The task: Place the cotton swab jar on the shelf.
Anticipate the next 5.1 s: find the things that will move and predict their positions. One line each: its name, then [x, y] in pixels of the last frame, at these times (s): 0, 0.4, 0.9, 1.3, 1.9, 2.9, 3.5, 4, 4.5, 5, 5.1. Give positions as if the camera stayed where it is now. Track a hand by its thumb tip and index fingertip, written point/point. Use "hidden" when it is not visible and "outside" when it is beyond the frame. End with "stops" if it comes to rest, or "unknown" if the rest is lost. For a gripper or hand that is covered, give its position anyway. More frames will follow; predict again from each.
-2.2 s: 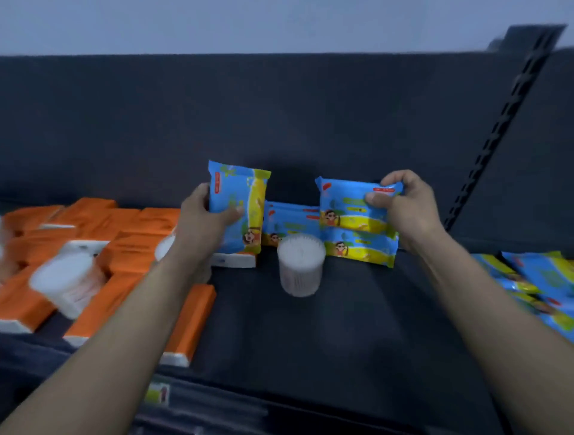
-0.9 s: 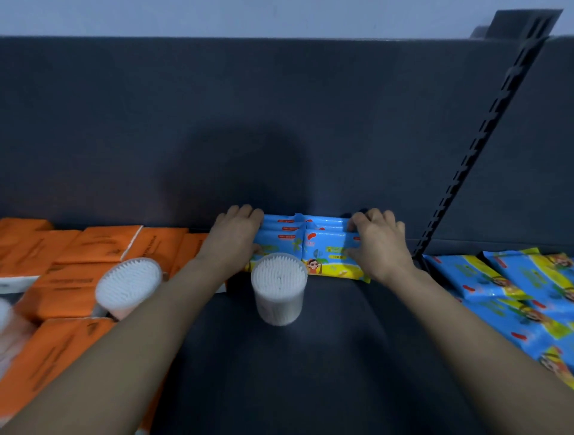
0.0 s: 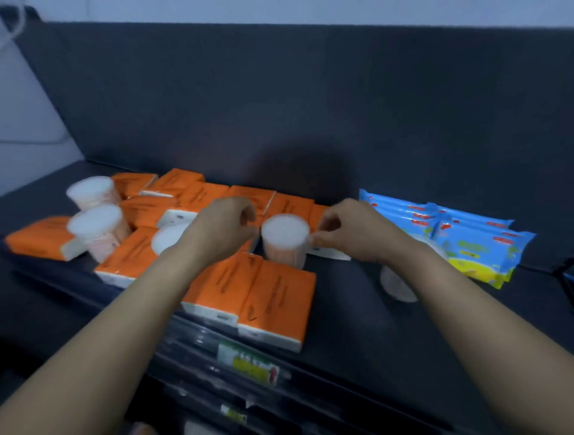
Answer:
orange tissue pack: [222, 285] [229, 286] [245, 289] [349, 285] outside outside outside outside outside outside outside
orange tissue pack: [278, 303] [294, 304] [317, 299] [432, 314] outside hidden outside outside outside outside outside
left hand: [252, 228]/[253, 218] [234, 282]/[217, 265] [248, 299]/[226, 252] [368, 269]/[352, 246] outside unknown
right hand: [305, 236]/[320, 240] [264, 298]/[301, 288] [292, 300]/[311, 282] [414, 318]/[414, 292] unknown

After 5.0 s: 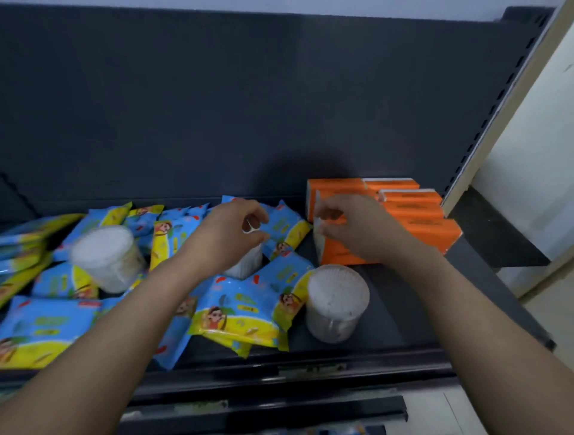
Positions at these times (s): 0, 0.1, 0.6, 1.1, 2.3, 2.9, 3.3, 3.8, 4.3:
blue wet wipe pack: [238, 312] [238, 312] [250, 315] [242, 314] outside outside outside outside outside
blue wet wipe pack: [287, 283] [287, 283] [282, 293] [288, 293] outside outside outside outside outside
left hand: [267, 233]/[268, 222] [245, 243]/[245, 236] [230, 317]/[226, 272] [227, 316]/[215, 288] outside outside outside outside outside
right hand: [318, 225]/[313, 212] [295, 243]/[291, 227] [293, 304]/[266, 258] [292, 282]/[267, 260] outside outside outside outside outside

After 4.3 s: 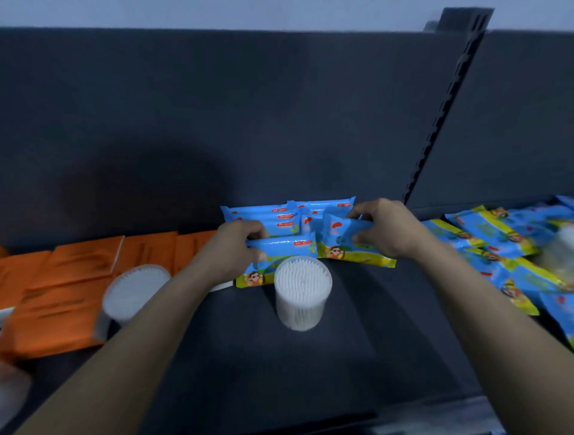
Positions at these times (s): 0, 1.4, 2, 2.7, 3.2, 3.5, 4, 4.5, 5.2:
blue wet wipe pack: [276, 257] [274, 245] [264, 245] [264, 245] [264, 245] [264, 245] [264, 245] [264, 245] hidden
blue wet wipe pack: [354, 242] [327, 239] [342, 237] stops
orange tissue pack: [54, 318] [54, 318] [54, 318] [54, 318] [75, 314] [74, 317] [39, 295] outside [403, 251]
orange tissue pack: [146, 253] [146, 253] [146, 253] [146, 253] [143, 256] [149, 260] [144, 272] [144, 213] [523, 286]
left hand: [262, 257]/[264, 246] [253, 250]/[249, 219] [247, 249]/[245, 238] [36, 318]/[44, 283] [60, 340]/[46, 275] [51, 343]/[44, 277] [11, 312]/outside outside [393, 238]/[377, 228]
right hand: [353, 236]/[346, 215] [337, 225]/[324, 210] [310, 219]/[302, 203] [147, 256]/[155, 237] [127, 269]/[157, 247] [150, 265]/[164, 245] [137, 284]/[144, 255] [116, 199]/[139, 184] [572, 283]/outside

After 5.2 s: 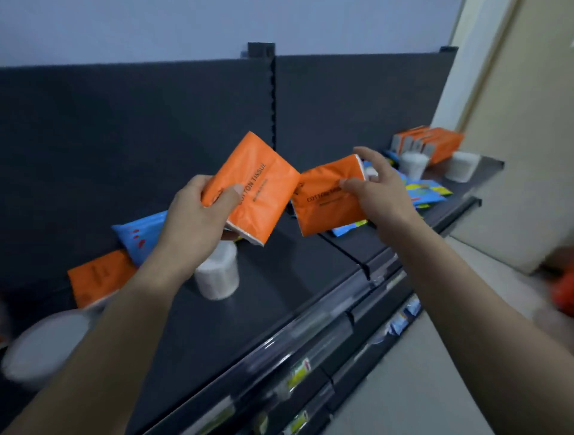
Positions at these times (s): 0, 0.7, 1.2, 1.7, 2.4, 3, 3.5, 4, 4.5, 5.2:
orange tissue pack: [252, 188] [471, 174] [451, 129] [409, 119] [430, 131] [434, 156] stops
orange tissue pack: [329, 195] [526, 177] [502, 140] [452, 123] [469, 127] [466, 144] [462, 145] [467, 137] stops
left hand: [241, 180]/[234, 182] [481, 171]/[463, 163] [454, 124]/[446, 126] [415, 116]/[408, 116] [438, 126]/[433, 123] [445, 148]/[436, 142] [444, 150]/[437, 143] [437, 134]/[434, 132] [386, 154]/[373, 149] [387, 163]/[367, 158]
right hand: [339, 180]/[348, 147] [534, 172]/[560, 168] [513, 130]/[526, 122] [459, 116]/[455, 109] [470, 119]/[465, 119] [473, 141]/[464, 139] [464, 139]/[455, 135] [451, 128]/[441, 123] [405, 158]/[382, 151] [402, 151]/[398, 142]

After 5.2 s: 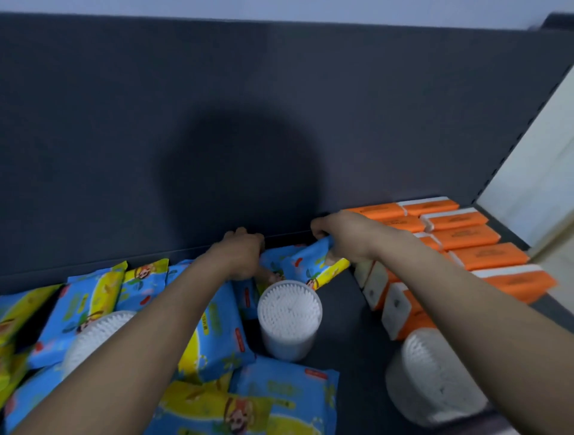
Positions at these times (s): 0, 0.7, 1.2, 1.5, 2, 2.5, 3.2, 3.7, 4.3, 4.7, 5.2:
blue wet wipe pack: [276, 265] [280, 251] [31, 317] outside hidden hidden outside outside outside outside outside
blue wet wipe pack: [318, 263] [324, 202] [171, 211] outside outside outside outside outside outside outside outside
left hand: [278, 279]/[262, 246] [272, 251]/[256, 238] [16, 324]/[5, 319] outside unknown
right hand: [329, 260]/[323, 239] [336, 203]/[336, 191] [189, 202]/[191, 197] outside outside outside outside outside outside outside outside

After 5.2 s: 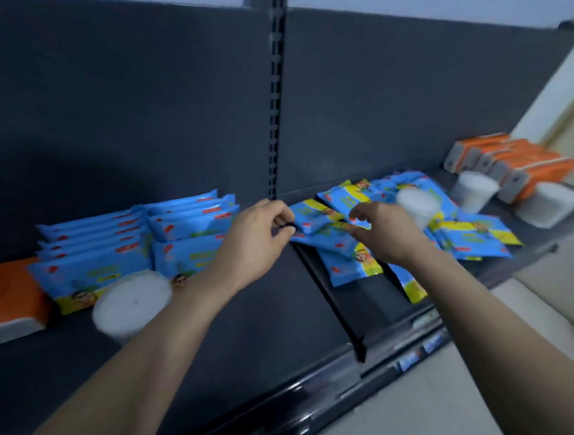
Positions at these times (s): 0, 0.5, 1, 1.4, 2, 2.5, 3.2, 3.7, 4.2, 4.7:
blue wet wipe pack: [327, 239] [327, 239] [312, 242] [299, 251] [72, 230] [104, 286] [122, 272] [99, 292] stops
blue wet wipe pack: [408, 273] [408, 273] [420, 268] [399, 237] [214, 221] [200, 268] [182, 258] [161, 264] stops
left hand: [288, 227]/[290, 222] [358, 238]/[333, 220] [338, 238]/[301, 243] [316, 251]/[311, 254] [37, 253]/[30, 238] [65, 303]/[67, 283] [80, 281]/[59, 249] outside outside outside
right hand: [351, 229]/[349, 214] [427, 281]/[403, 235] [419, 271]/[406, 246] [395, 235]/[393, 217] [228, 214]/[220, 197] [196, 256]/[182, 243] [190, 246]/[182, 218] [122, 230]/[120, 215] outside outside

